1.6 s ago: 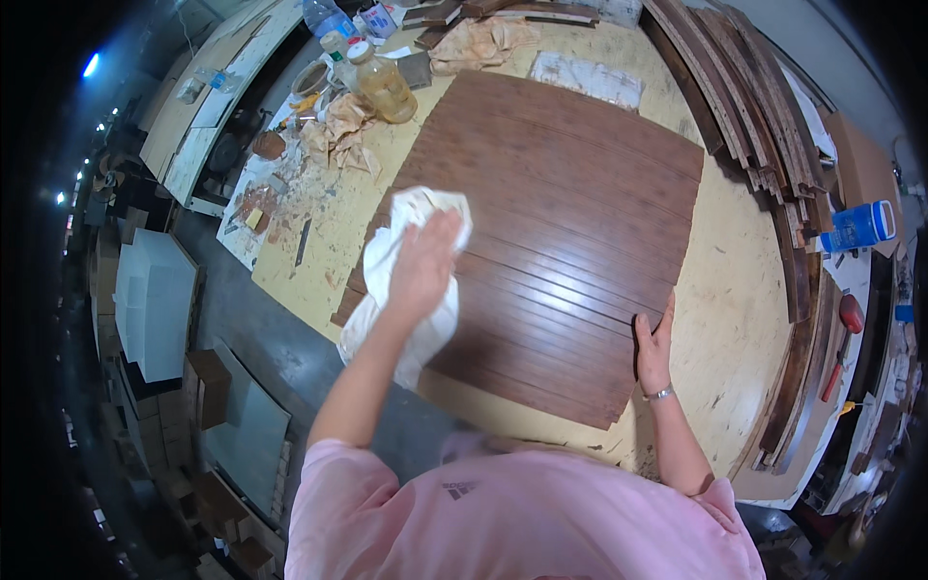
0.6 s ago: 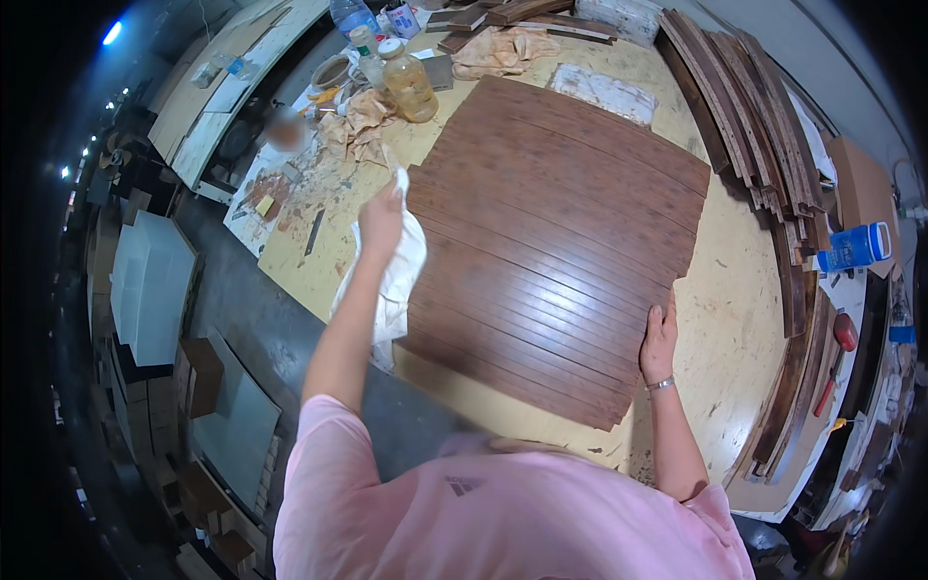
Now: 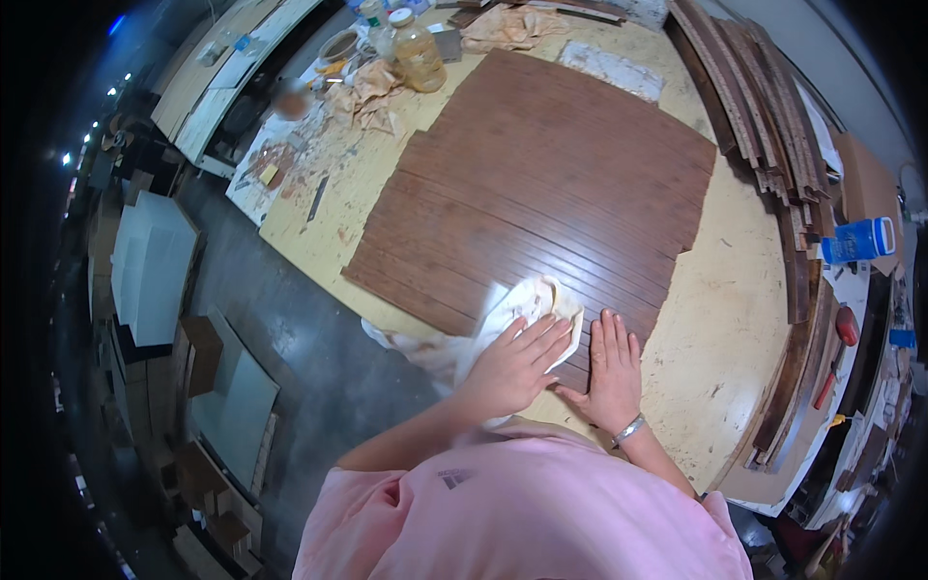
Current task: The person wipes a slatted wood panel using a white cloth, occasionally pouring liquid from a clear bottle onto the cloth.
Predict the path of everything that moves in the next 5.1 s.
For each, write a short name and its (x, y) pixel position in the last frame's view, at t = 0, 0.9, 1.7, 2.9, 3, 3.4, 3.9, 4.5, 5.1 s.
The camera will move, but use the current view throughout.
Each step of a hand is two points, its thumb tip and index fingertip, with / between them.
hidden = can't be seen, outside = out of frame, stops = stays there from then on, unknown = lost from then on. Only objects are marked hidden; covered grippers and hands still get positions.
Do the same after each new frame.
white cloth: (500, 331) (482, 341) (486, 348) (464, 273) (412, 276) (378, 271) (426, 262) (495, 253) (471, 249)
left hand: (545, 378)/(567, 340) (497, 364)/(504, 340) (517, 365)/(526, 337) (483, 174)/(477, 142) (422, 162)/(413, 139) (378, 158)/(381, 155) (432, 166)/(433, 146) (521, 179)/(543, 153) (485, 166)/(512, 154)
right hand: (559, 391)/(599, 319) (576, 381)/(596, 323) (574, 378)/(595, 321) (613, 379)/(665, 327) (634, 354)/(685, 311) (648, 261)/(684, 245) stops

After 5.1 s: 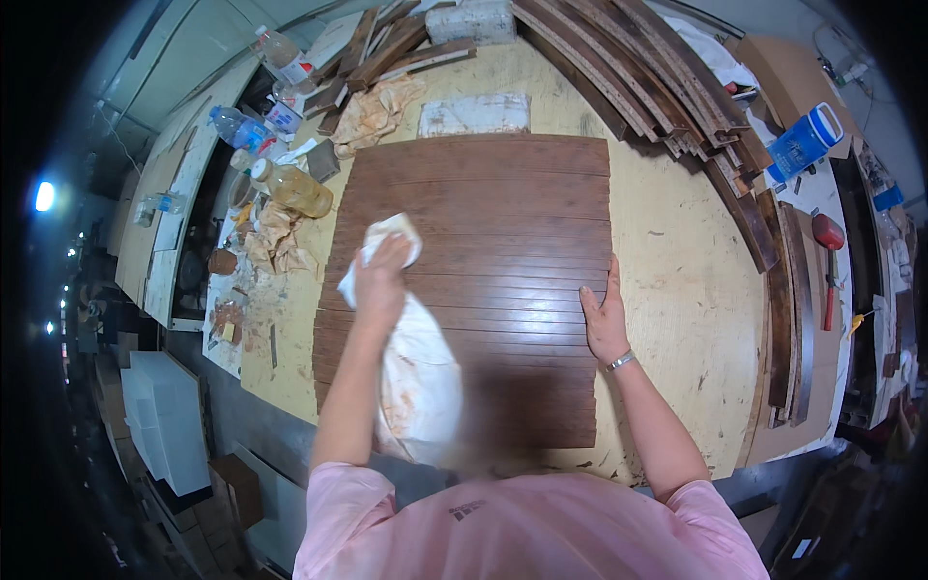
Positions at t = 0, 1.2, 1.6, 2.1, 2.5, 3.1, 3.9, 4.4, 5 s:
white cloth: (410, 348) (287, 301) (300, 310) (305, 313) (296, 313) (296, 310) (382, 229) (411, 199) (424, 193)
clear bottle of yellowish liquid: (296, 190) (297, 178) (291, 194) (315, 168) (288, 188) (295, 180) stops
left hand: (393, 269)/(413, 246) (255, 264)/(268, 247) (269, 265)/(280, 251) (278, 261)/(291, 245) (269, 272)/(282, 254) (275, 255)/(293, 238) (465, 229)/(472, 190) (502, 197)/(511, 161) (564, 176)/(585, 159)
right hand: (584, 287)/(614, 256) (290, 187)/(311, 158) (279, 220)/(279, 203) (302, 226)/(307, 220) (283, 197)/(284, 189) (447, 167)/(476, 134) (541, 217)/(567, 185) (548, 217)/(565, 189) (558, 219)/(575, 201)

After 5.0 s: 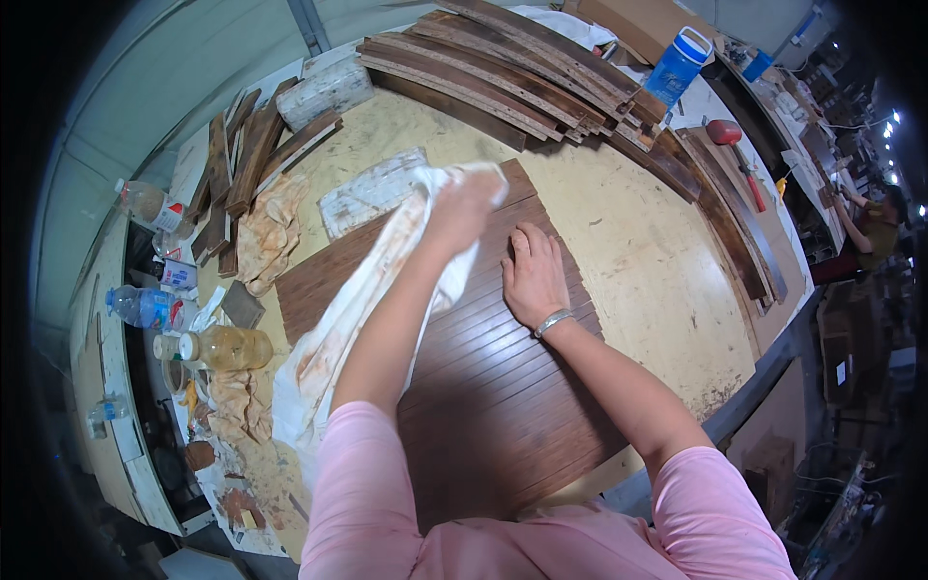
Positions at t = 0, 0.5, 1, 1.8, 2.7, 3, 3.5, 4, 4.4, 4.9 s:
white cloth: (362, 297) (346, 325) (306, 366) (309, 345) (295, 370) (370, 406) (404, 457) (311, 391) hidden hidden
left hand: (489, 214)/(500, 188) (437, 231)/(429, 200) (373, 323)/(348, 288) (386, 272)/(370, 244) (379, 326)/(354, 290) (490, 418)/(482, 372) (529, 491)/(524, 454) (343, 419)/(328, 395) (426, 389)/(419, 358) (426, 369)/(423, 345)
right hand: (508, 259)/(515, 235) (509, 260)/(516, 241) (512, 254)/(520, 235) (508, 257)/(516, 238) (510, 252)/(519, 234) (507, 250)/(515, 232) (504, 263)/(511, 240) (515, 481)/(516, 464) (509, 463)/(517, 461) (511, 465)/(521, 468)

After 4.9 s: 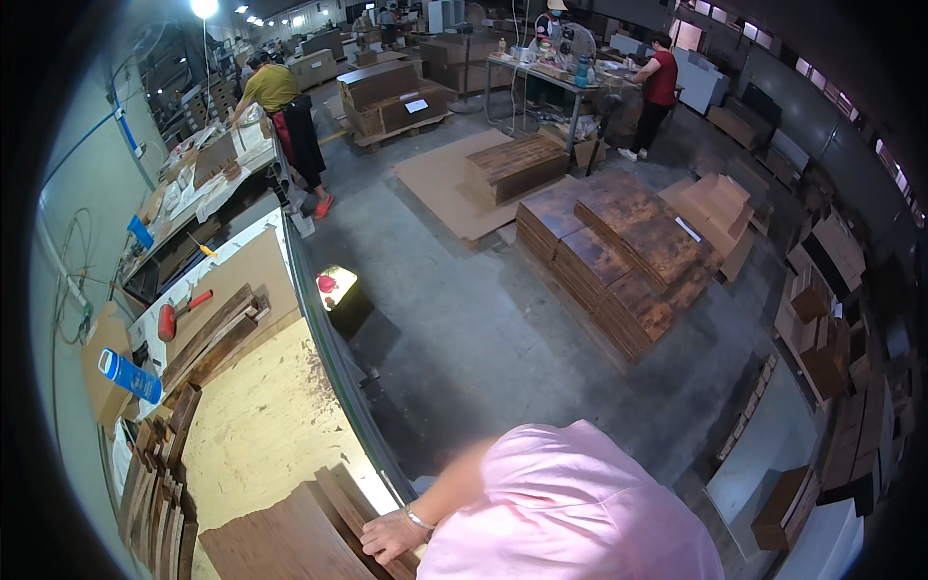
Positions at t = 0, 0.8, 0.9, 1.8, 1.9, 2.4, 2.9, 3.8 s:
bunch of brown wood slats: (365, 529) (369, 539) (370, 537) (377, 508) (382, 493) (404, 482) (390, 474) (385, 495)
left hand: outside outside outside (333, 529)/(315, 518) (334, 527)/(317, 516) (344, 520)/(325, 505) (350, 535)/(334, 508) (297, 540)/(272, 519)
right hand: (390, 559)/(387, 554) (387, 565)/(383, 559) (385, 566)/(382, 559) (370, 550)/(365, 541) (374, 544)/(370, 534) (380, 523)/(379, 503) (366, 490)/(377, 477) (383, 494)/(397, 495)

